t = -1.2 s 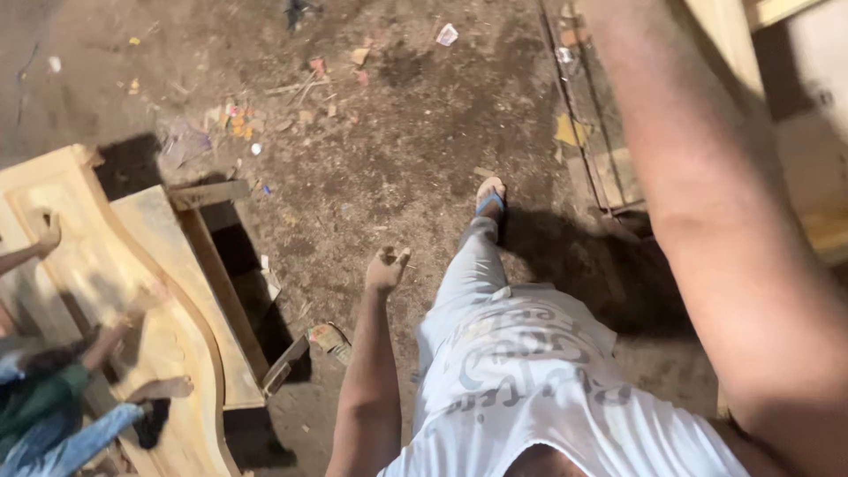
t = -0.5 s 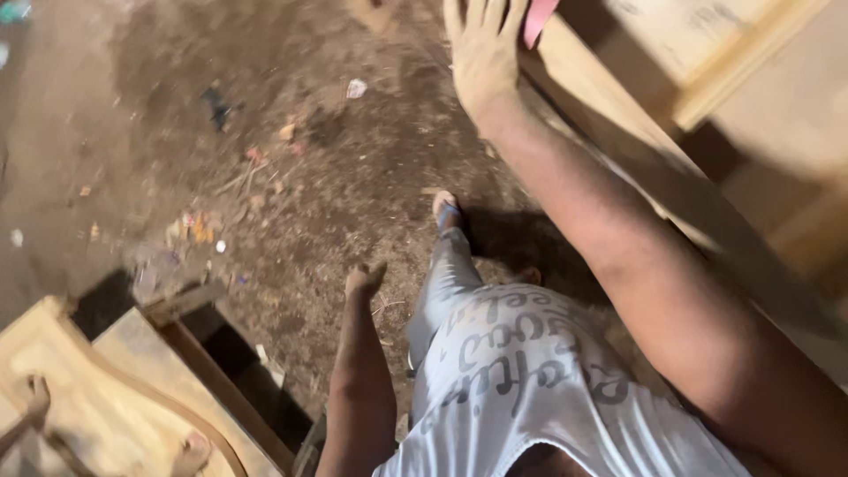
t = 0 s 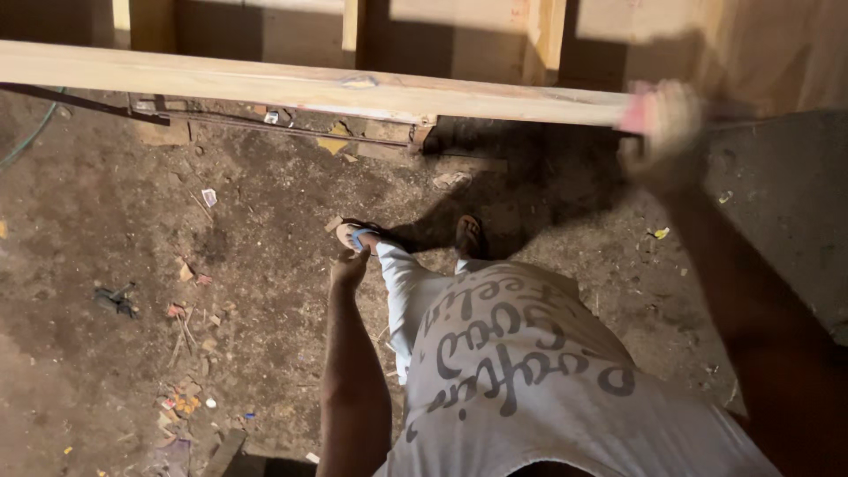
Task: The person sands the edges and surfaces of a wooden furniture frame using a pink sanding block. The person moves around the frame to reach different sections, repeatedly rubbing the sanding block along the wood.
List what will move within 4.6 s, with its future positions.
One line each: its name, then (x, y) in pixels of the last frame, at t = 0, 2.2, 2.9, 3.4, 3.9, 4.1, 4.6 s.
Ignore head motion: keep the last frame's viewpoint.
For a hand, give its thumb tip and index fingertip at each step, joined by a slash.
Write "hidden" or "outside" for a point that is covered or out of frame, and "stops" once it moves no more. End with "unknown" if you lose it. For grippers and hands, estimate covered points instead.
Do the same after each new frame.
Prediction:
pink sanding block: (641, 111) (648, 120) (343, 20) (356, 2) outside outside (773, 49)
left hand: (370, 241)/(350, 244) (422, 315)/(420, 327) (399, 276)/(387, 288) (382, 278)/(378, 295) (397, 256)/(387, 273) (397, 239)/(387, 259) (442, 159)/(418, 155)
right hand: (641, 123)/(664, 79) (617, 149)/(660, 92) (375, 77)/outside unknown

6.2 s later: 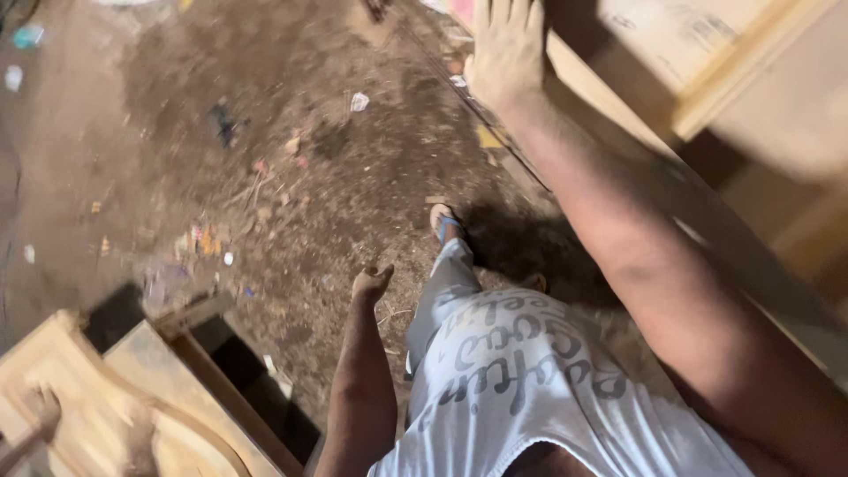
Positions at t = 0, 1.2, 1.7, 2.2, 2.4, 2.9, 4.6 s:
pink sanding block: hidden (646, 121) (624, 125) (603, 129) (594, 130) (620, 284) outside
left hand: (396, 263)/(376, 267) (404, 272)/(381, 270) (391, 293)/(371, 293) (373, 280)/(348, 280) (406, 255)/(382, 246) (374, 260)/(352, 258) (338, 264)/(319, 266)

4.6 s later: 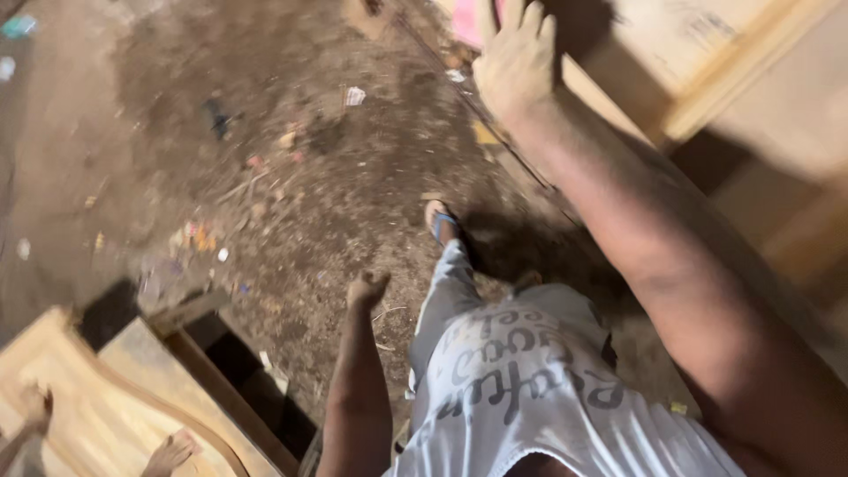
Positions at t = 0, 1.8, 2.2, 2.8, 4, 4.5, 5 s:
pink sanding block: (468, 19) hidden outside (813, 349) hidden (674, 105) outside
left hand: (391, 272)/(369, 274) (424, 233)/(406, 235) (433, 272)/(415, 277) (483, 245)/(467, 232) (451, 306)/(430, 312) (470, 290)/(443, 287) (483, 289)/(463, 280)

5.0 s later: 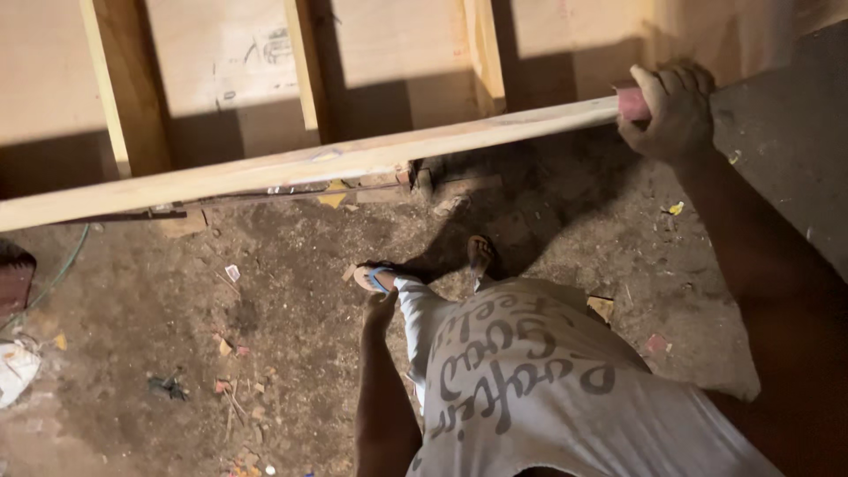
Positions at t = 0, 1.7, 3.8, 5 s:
pink sanding block: (635, 105) (216, 86) (277, 59) hidden
left hand: (399, 282)/(388, 289) (369, 297)/(362, 310) (405, 303)/(394, 317) (432, 296)/(420, 310)
right hand: (625, 120)/(637, 81) (242, 102)/(221, 39) (328, 95)/(298, 14) unknown

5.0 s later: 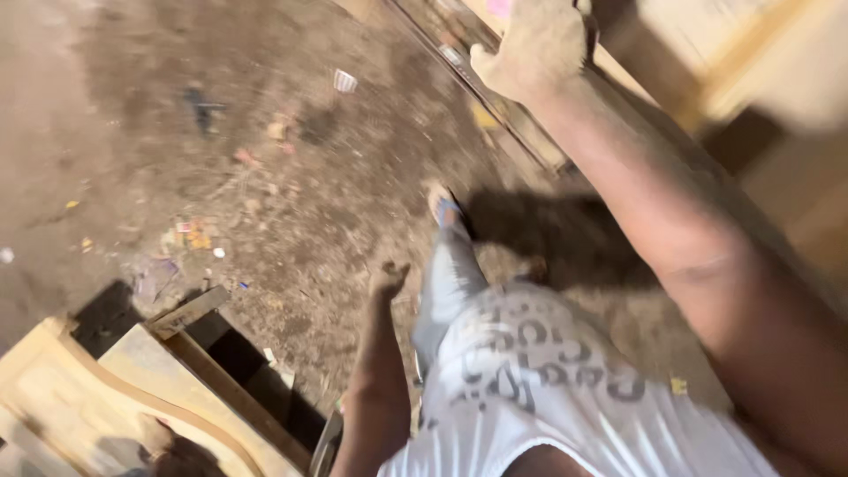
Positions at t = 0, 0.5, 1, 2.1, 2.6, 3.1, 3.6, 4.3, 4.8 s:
pink sanding block: hidden hidden (596, 56) hidden hidden (376, 25) (707, 283) (730, 274) (619, 111)
left hand: (412, 260)/(393, 260) (393, 289)/(378, 294) (427, 251)/(404, 246) (375, 271)/(359, 270) (319, 259)/(303, 262) (348, 226)/(333, 222) (467, 212)/(467, 168) (557, 167)/(614, 125) outside

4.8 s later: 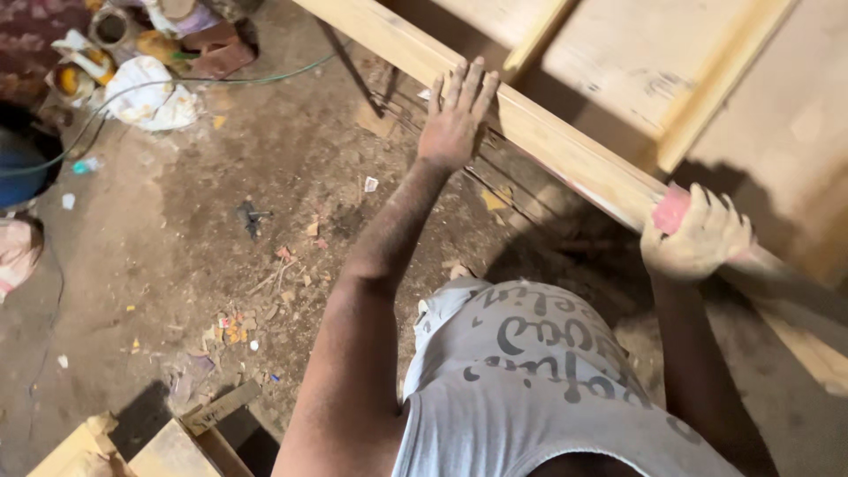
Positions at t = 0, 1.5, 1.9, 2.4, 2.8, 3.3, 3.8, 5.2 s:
pink sanding block: (672, 209) (643, 204) (640, 211) (641, 226) (629, 232) (633, 226) (632, 225) (555, 158)
left hand: (478, 119)/(493, 64) (450, 92)/(475, 54) (459, 88)/(489, 84) (512, 127)/(540, 114) (439, 65)/(444, 61) (492, 93)/(481, 27) (598, 159)/(593, 100) (515, 168)/(541, 113)
right hand: (664, 214)/(693, 191) (636, 212)/(659, 190) (627, 208)/(659, 198) (633, 224)/(663, 211) (620, 227)/(653, 214) (624, 221)/(653, 211) (623, 221)/(653, 207) (523, 154)/(561, 120)

